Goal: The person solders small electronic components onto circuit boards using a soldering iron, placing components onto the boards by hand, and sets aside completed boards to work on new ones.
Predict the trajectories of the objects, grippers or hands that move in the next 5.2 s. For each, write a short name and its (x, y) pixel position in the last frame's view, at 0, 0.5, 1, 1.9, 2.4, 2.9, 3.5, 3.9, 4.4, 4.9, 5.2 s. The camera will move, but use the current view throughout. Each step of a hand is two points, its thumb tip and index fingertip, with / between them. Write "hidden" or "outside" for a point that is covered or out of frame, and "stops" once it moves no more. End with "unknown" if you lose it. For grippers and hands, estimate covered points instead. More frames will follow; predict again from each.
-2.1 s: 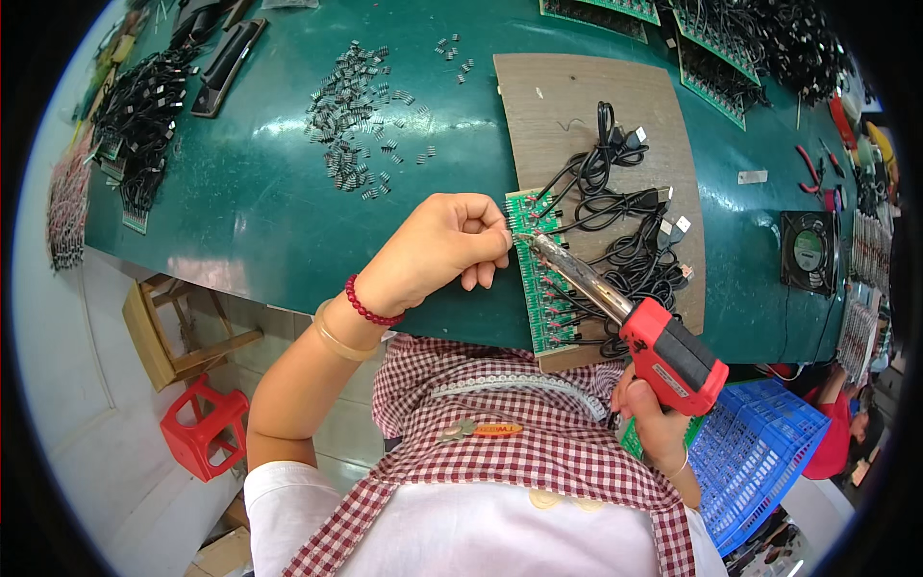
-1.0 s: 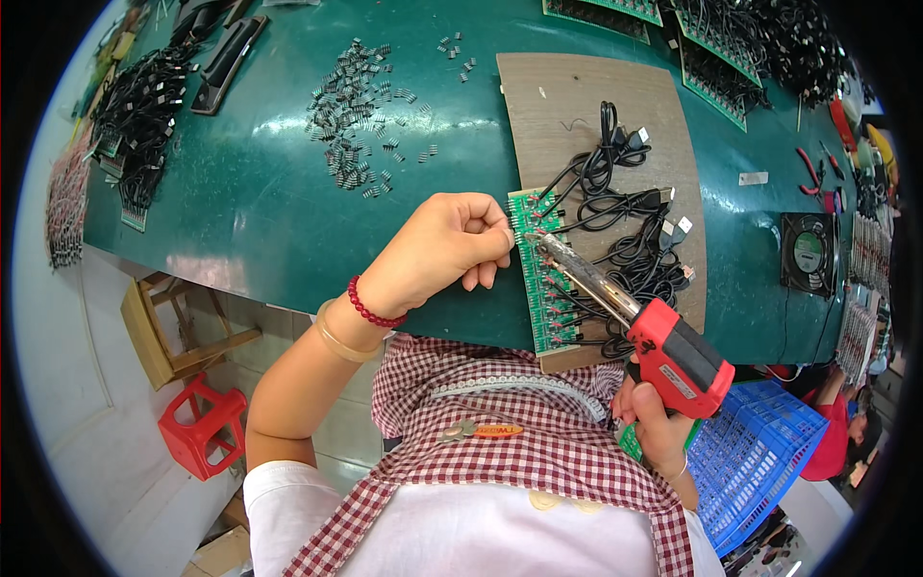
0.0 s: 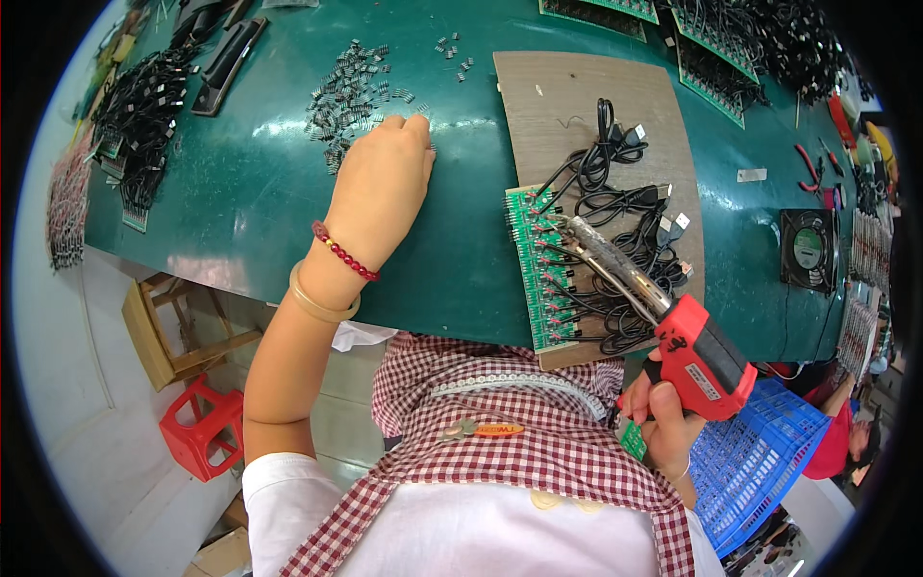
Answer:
red soldering gun: (682, 326) (651, 317) (661, 303) (680, 321) (653, 341) (652, 344) (654, 343) (653, 346) (668, 337) (701, 321) (690, 333)
small black pinned component: hidden hidden (598, 381) (515, 258) (516, 250) (517, 250) (519, 250) hidden hidden hidden hidden
left hand: (423, 154)/(414, 145) (413, 168)/(417, 160) (588, 378)/(588, 367) (510, 259)/(505, 273) (511, 255)/(504, 265) stops
right hand: (655, 385)/(654, 350) (633, 377)/(637, 349) (601, 387)/(630, 322) (644, 384)/(655, 342) (624, 400)/(626, 372) (627, 399)/(624, 384) (630, 400)/(625, 384) (627, 401)/(629, 371) (647, 396)/(643, 357) (688, 373)/(677, 335) (670, 390)/(663, 350)

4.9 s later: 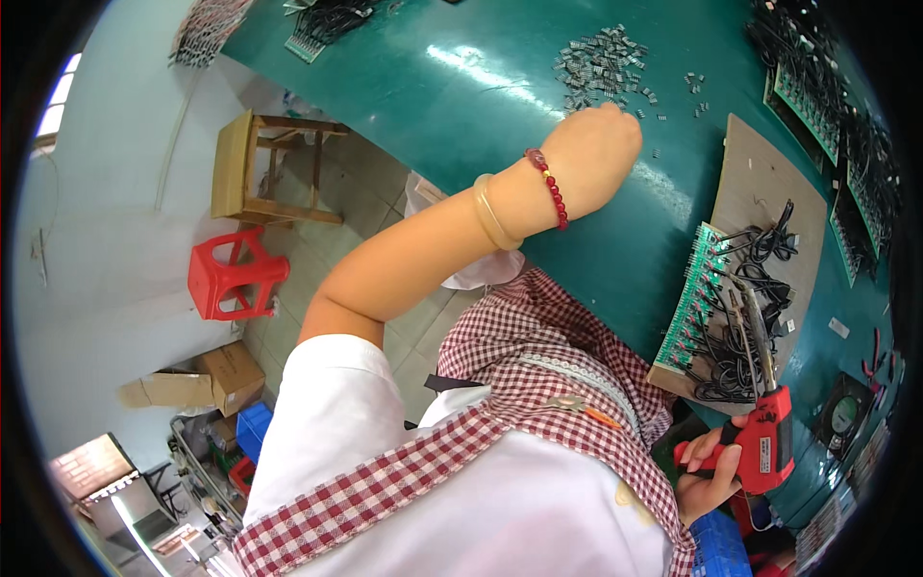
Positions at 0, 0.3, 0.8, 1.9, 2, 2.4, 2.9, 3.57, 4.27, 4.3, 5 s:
red soldering gun: (766, 408) (756, 413) (727, 409) (751, 378) (748, 397) (719, 414) (711, 415) (712, 416) (723, 421) (724, 420) (754, 421)
small black pinned component: hidden hidden (636, 217) (666, 290) (668, 296) (671, 283) (672, 282) (671, 283) hidden hidden hidden
left hand: (609, 151)/(614, 143) (615, 140)/(613, 137) (634, 206)/(642, 211) (669, 353)/(672, 351) (664, 295)/(657, 299) (668, 284)/(654, 287) (668, 285)/(657, 287) (666, 284)/(657, 287) (635, 155)/(631, 144) (622, 125)/(618, 111) (618, 152)/(621, 140)
right hand: (739, 444)/(741, 412) (723, 450)/(727, 417) (692, 446)/(697, 425) (684, 420)/(706, 396) (697, 436)/(719, 407) (685, 451)/(696, 423) (665, 450)/(676, 432) (667, 451)/(679, 433) (686, 455)/(698, 429) (685, 456)/(698, 429) (722, 453)/(724, 425)

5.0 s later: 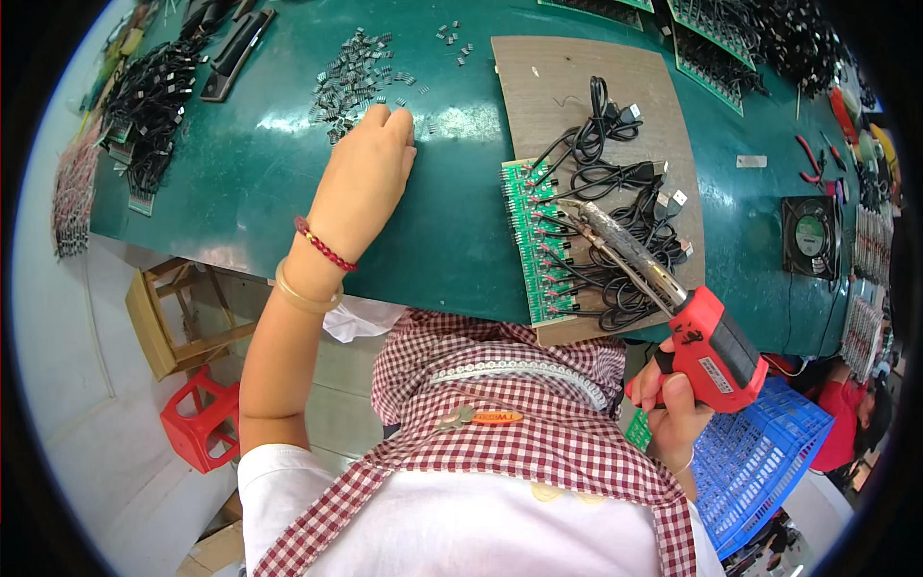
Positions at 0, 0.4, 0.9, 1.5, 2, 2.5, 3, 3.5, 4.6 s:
red soldering gun: (695, 319) (717, 301) (658, 252) (630, 265) (678, 316) (654, 344) (651, 350) (653, 350) (688, 340)
small black pinned component: hidden hidden (589, 349) (576, 353) (518, 260) (519, 253) (519, 253) (520, 254) hidden
left hand: (405, 149)/(400, 137) (422, 167)/(418, 156) (584, 350)/(581, 336) (563, 355)/(564, 350) (514, 261)/(507, 271) (512, 257)/(505, 265) (513, 257)/(504, 265) (515, 257)/(505, 265) (416, 141)/(403, 134)
right hand: (672, 373)/(665, 339) (688, 366)/(682, 324) (594, 364)/(617, 296) (581, 360)/(589, 333) (641, 379)/(651, 333) (624, 393)/(628, 384) (614, 402)/(621, 396) (619, 401)/(623, 391) (656, 392)/(659, 353)

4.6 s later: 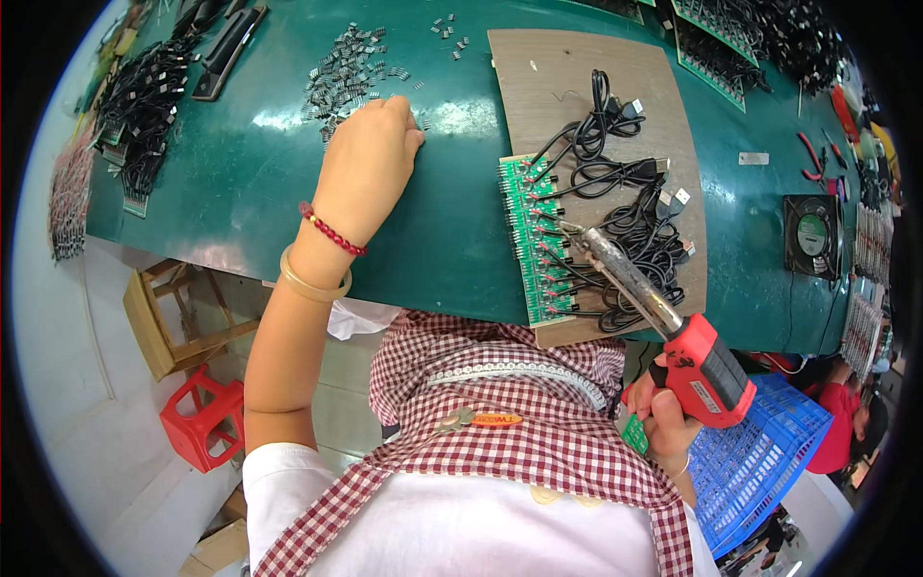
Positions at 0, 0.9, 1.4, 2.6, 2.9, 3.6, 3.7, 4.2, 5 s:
red soldering gun: (689, 342) (654, 272) (654, 274) (646, 358) (647, 364) (650, 369) (654, 365) (680, 358) (689, 309)
small black pinned component: hidden (582, 363) (581, 360) (520, 267) (521, 267) (522, 271) (522, 270) hidden hidden
left hand: (412, 138)/(399, 130) (578, 360)/(578, 341) (567, 364)/(568, 354) (510, 277)/(505, 282) (510, 278)/(506, 281) (513, 277)/(506, 283) (513, 277)/(505, 282) (436, 127)/(418, 120) (559, 326)/(550, 312)
right hand: (657, 395)/(660, 355) (582, 379)/(614, 308) (596, 357)/(598, 357) (621, 407)/(621, 405) (616, 414)/(620, 409) (618, 418)/(621, 408) (624, 412)/(626, 401) (655, 412)/(651, 365) (613, 381)/(640, 319)

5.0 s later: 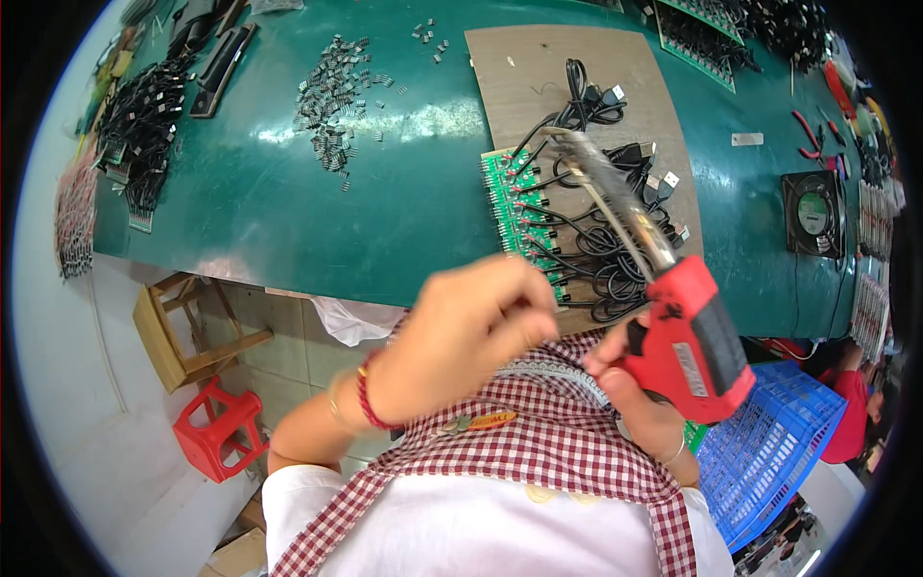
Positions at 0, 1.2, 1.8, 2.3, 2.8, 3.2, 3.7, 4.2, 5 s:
red soldering gun: (682, 294) (664, 355) (647, 363) (648, 361) (658, 366) (672, 362) (706, 333) (625, 300) (667, 363)
small black pinned component: hidden hidden hidden hidden hidden hidden hidden (567, 377) (515, 294)
left hand: (546, 318)/(536, 304) (501, 282)/(495, 293) (503, 286)/(492, 296) (505, 287)/(493, 295) (506, 287)/(499, 293) (421, 175)/(408, 167) (465, 225)/(465, 225) (560, 379)/(555, 376) (506, 300)/(502, 308)
right hand: (606, 372)/(632, 307) (631, 409)/(632, 400) (614, 416)/(621, 410) (618, 413)/(622, 407) (619, 420)/(625, 411) (640, 417)/(639, 383) (663, 395)/(665, 343) (572, 385)/(588, 343) (630, 410)/(637, 397)

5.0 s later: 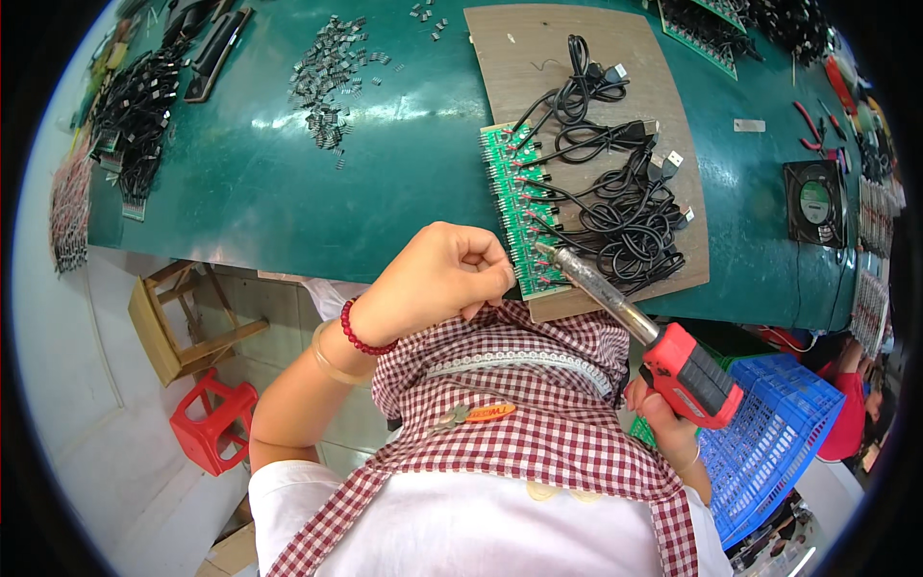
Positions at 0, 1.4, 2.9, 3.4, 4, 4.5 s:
red soldering gun: (671, 349) (654, 364) (686, 289) (616, 284) (622, 285) (671, 363)
small black pinned component: hidden hidden hidden (560, 365) (537, 322) (518, 286)
left hand: (508, 280)/(503, 288) (511, 278)/(502, 287) (503, 312)/(505, 307) (550, 368)/(551, 355) (528, 343)/(526, 345) (511, 289)/(504, 299)
right hand: (633, 397)/(641, 383) (622, 416)/(627, 404) (609, 369)/(633, 307) (560, 369)/(590, 313) (576, 367)/(593, 329) (634, 413)/(641, 397)

